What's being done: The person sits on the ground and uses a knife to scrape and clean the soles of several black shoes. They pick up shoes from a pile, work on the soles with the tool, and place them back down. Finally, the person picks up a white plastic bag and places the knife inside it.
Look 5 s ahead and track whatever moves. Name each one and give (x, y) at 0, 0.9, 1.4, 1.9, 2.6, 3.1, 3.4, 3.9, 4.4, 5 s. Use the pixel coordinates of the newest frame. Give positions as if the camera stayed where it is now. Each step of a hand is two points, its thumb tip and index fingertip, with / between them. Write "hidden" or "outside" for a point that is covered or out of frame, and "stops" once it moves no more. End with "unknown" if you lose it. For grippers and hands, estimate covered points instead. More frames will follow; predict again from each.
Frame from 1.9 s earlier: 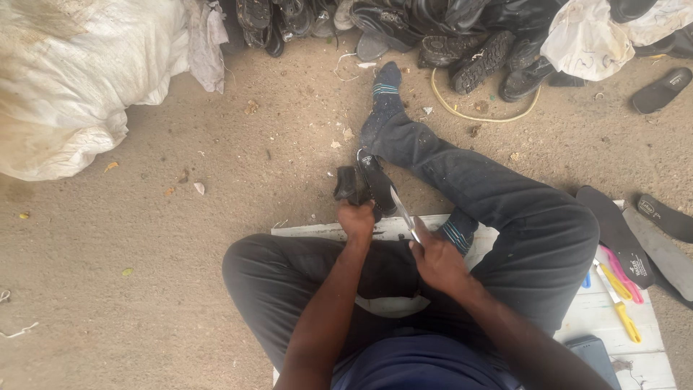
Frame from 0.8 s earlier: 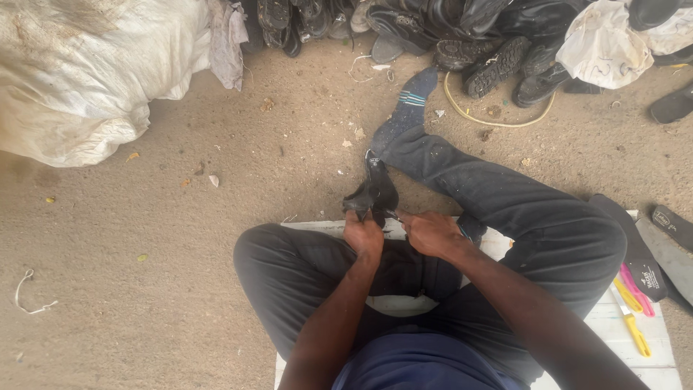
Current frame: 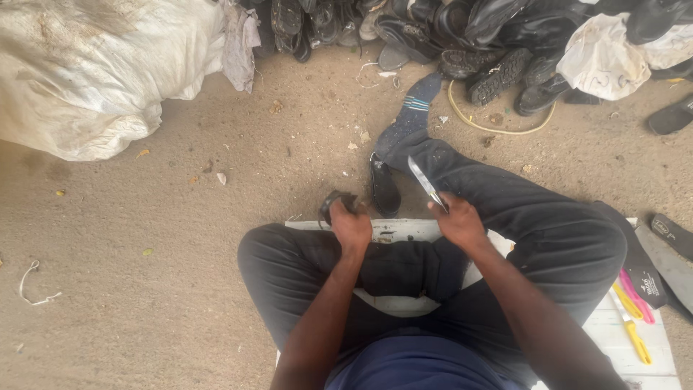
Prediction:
knife with yellow-trimmed handle: (429, 186) (531, 156) (495, 148) (436, 165) (433, 182) (436, 155) (435, 162) (402, 189) (380, 190) (372, 196)
black shoe upper: (338, 205) (498, 179) hidden hidden hidden hidden hidden hidden hidden hidden
black shoe sole: (383, 187) (383, 187) (373, 189) (76, 9) hidden hidden hidden hidden hidden hidden
muddy black shoe (upper): (287, 22) (287, 22) (287, 22) (287, 22) (288, 52) (343, 150) (360, 160) (372, 162) (368, 169) (363, 169)
left hand: (361, 206)/(348, 199) (387, 220)/(383, 208) (368, 199)/(372, 204) (88, 77)/(90, 82) (303, 72)/(290, 77) (338, 181)/(331, 162) (350, 182)/(345, 176) (365, 189)/(357, 178) (359, 195)/(358, 187) (352, 194)/(353, 190)
right hand: (427, 204)/(433, 194) (511, 172)/(511, 163) (487, 169)/(489, 171) (441, 188)/(452, 188) (441, 202)/(449, 196) (439, 177)/(451, 178) (450, 179)/(453, 177) (416, 203)/(419, 195) (383, 200)/(386, 193) (376, 209)/(381, 199)

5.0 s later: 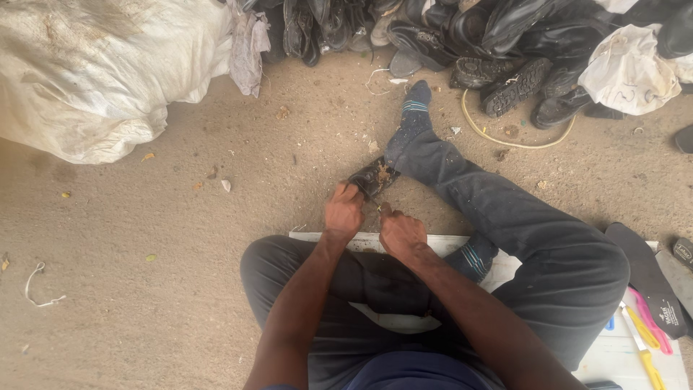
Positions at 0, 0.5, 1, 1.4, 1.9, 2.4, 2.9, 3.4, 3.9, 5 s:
knife with yellow-trimmed handle: (379, 207) (377, 204) (373, 206) (378, 213) (375, 211) (373, 221) (387, 234) (393, 235) (401, 237) (417, 237)
muddy black shoe (upper): (371, 180) (370, 180) (367, 181) (367, 180) (371, 184) (371, 185) (382, 190) (388, 192) (397, 198) (390, 196)
left hand: (359, 204)/(359, 200) (359, 202)/(359, 199) (356, 199)/(355, 195) (358, 202)/(353, 195) (364, 202)/(360, 199) (366, 203)/(363, 202) (386, 203)/(385, 203) (392, 207)/(392, 203) (405, 205)/(405, 203) (396, 222)/(401, 216)
right hand: (383, 220)/(388, 210) (384, 222)/(387, 212) (382, 226)/(383, 209) (384, 236)/(387, 212) (380, 219)/(381, 218) (374, 229)/(375, 234) (389, 241)/(386, 246) (393, 245)/(389, 246) (400, 244)/(398, 249) (412, 242)/(407, 248)

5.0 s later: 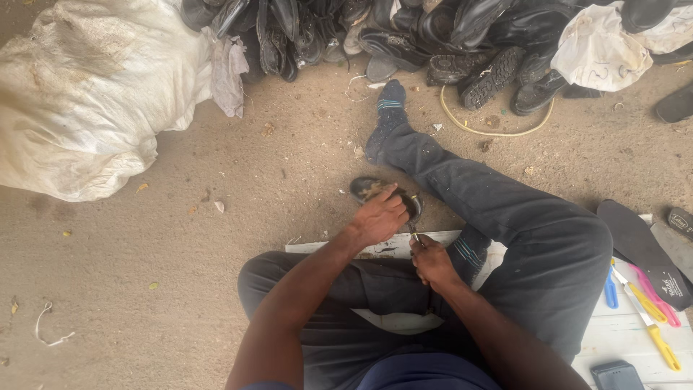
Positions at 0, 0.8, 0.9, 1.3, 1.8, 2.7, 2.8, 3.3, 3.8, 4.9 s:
knife with yellow-trimmed handle: (415, 234) (394, 211) (393, 215) (392, 208) (391, 201) (384, 223) (382, 224) (395, 237) (399, 225) (380, 242)
muddy black shoe (upper): (382, 196) (354, 199) (352, 198) (356, 201) (359, 197) (357, 199) (355, 198) (364, 194) (359, 189) (355, 192)
left hand: (392, 221)/(397, 215) (386, 195)/(380, 189) (383, 191)/(377, 188) (371, 177)/(364, 178) (377, 183)/(372, 184) (366, 185)/(367, 183) (367, 184)/(366, 183) (383, 207)/(366, 190) (379, 181)/(365, 178) (363, 175)/(356, 185)
right hand: (410, 240)/(406, 245) (399, 224)/(401, 222) (394, 226)/(396, 221) (393, 217)/(393, 213) (394, 209)/(395, 202) (388, 234)/(391, 231) (386, 235)/(389, 234) (401, 246)/(404, 238) (406, 237)/(407, 236) (379, 251)/(381, 252)

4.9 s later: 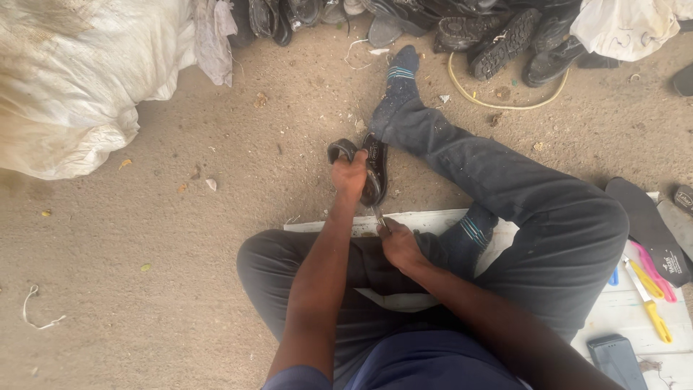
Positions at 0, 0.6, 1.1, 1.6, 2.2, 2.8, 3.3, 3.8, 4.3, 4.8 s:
knife with yellow-trimmed handle: (381, 220) (383, 212) (398, 161) (392, 165) (396, 164) (459, 168) (392, 163) (368, 158) (377, 177) (395, 200)
muddy black shoe (upper): (355, 168) (351, 175) (348, 175) (349, 173) (347, 178) (348, 179) (348, 181) (349, 186) (345, 189) (342, 202)
black insole: hidden (382, 168) (381, 167) (381, 166) (381, 166) (428, 186) hidden hidden hidden hidden
left hand: (364, 150)/(356, 161) (344, 159)/(346, 159) (338, 170)/(309, 165) (358, 161)/(355, 154) (362, 165)/(350, 152) (366, 166)/(351, 156) (361, 159)/(354, 161) (362, 163)/(357, 163) (360, 166)/(354, 168) (355, 174)/(347, 168)
right hand: (380, 229)/(382, 230) (381, 227)/(382, 227) (387, 192)/(408, 183) (389, 194)/(408, 181) (392, 193)/(403, 184) (472, 203)/(480, 196) (407, 180)/(406, 166) (379, 174)/(377, 163) (382, 189)/(380, 181) (411, 203)/(404, 198)

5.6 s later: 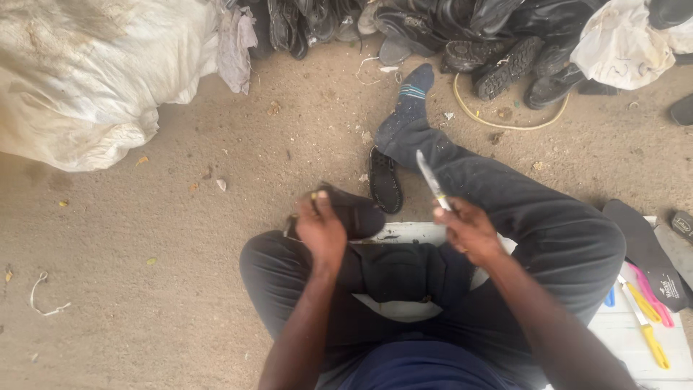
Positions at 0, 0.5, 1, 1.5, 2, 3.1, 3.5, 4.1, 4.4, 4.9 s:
knife with yellow-trimmed handle: (434, 185) (440, 177) (445, 168) (410, 214) (392, 242) (407, 225) (402, 229) (416, 186) (417, 180) (426, 165)
black shoe sole: (384, 181) (384, 181) (365, 224) hidden hidden hidden hidden hidden hidden hidden
plastic-wrapped dark packet: hidden outside outside outside hidden (358, 132) stops
black leather shoe: hidden hidden hidden hidden hidden hidden outside (314, 116) (301, 141) (353, 207)
dirty pinkish cloth bag: hidden hidden hidden hidden hidden hidden outside (350, 105) stops
white strap loop: hidden hidden outside outside outside outside outside (367, 93) (354, 122) (354, 122)
left hand: (326, 197)/(325, 196) (371, 195)/(361, 198) (346, 222)/(346, 227) (259, 39)/(237, 28) unknown
right hand: (442, 217)/(443, 209) (685, 167)/outside (449, 195)/(449, 189) (418, 230)/(421, 218) (403, 257)/(406, 248) (412, 245)/(419, 238) (407, 246)/(413, 243) (419, 205)/(427, 200) (421, 200)/(428, 190) (427, 187)/(432, 187)

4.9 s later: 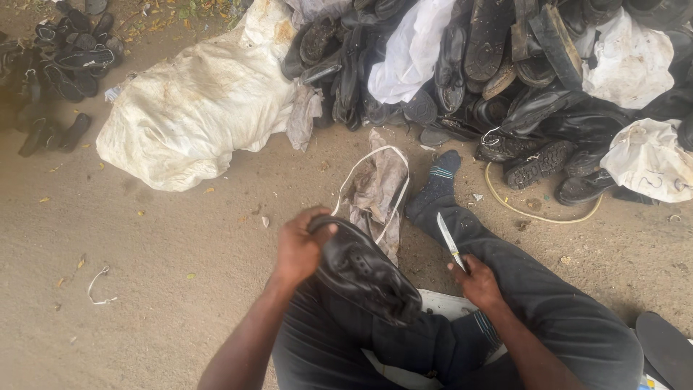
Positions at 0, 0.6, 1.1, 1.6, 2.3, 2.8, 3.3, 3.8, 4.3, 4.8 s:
knife with yellow-trimmed handle: (452, 244) (448, 245) (456, 244) (465, 237) (368, 135) (413, 43) (372, 220) (388, 187) (405, 149) (447, 44)
black leather shoe: (365, 271) (419, 284) stops
dirty pinkish cloth bag: (381, 177) (383, 180) (368, 187) (353, 185) (351, 181) (330, 115) hidden hidden hidden hidden
stained crumpled cloth: (379, 233) (379, 233) (368, 261) (355, 258) (352, 263) (346, 236) (360, 214) (340, 199) (337, 195) (335, 207)
white strap loop: (371, 190) (371, 190) (381, 197) (395, 198) (383, 224) (369, 203) (360, 189) (322, 149) stops
white bag: (409, 54) (409, 54) (409, 54) (409, 54) (409, 54) (409, 54) (409, 54) (398, 73) (392, 134) (400, 137)
left hand: (333, 227)/(330, 214) (368, 200)/(359, 186) (344, 194)/(347, 192) (321, 194)/(326, 185) (301, 211)/(292, 207) (367, 249)/(342, 213) (360, 226)/(364, 214) (347, 223)/(346, 219) (343, 213)/(345, 209) (342, 208)/(342, 206)
right hand: (449, 267)/(456, 267) (447, 267)/(450, 268) (445, 263)/(453, 272) (451, 255)/(456, 256) (382, 167)/(386, 165) (404, 63)/(412, 67) (369, 229)/(369, 229) (424, 67)/(433, 57) (407, 159)/(408, 154) (417, 91)/(425, 90)

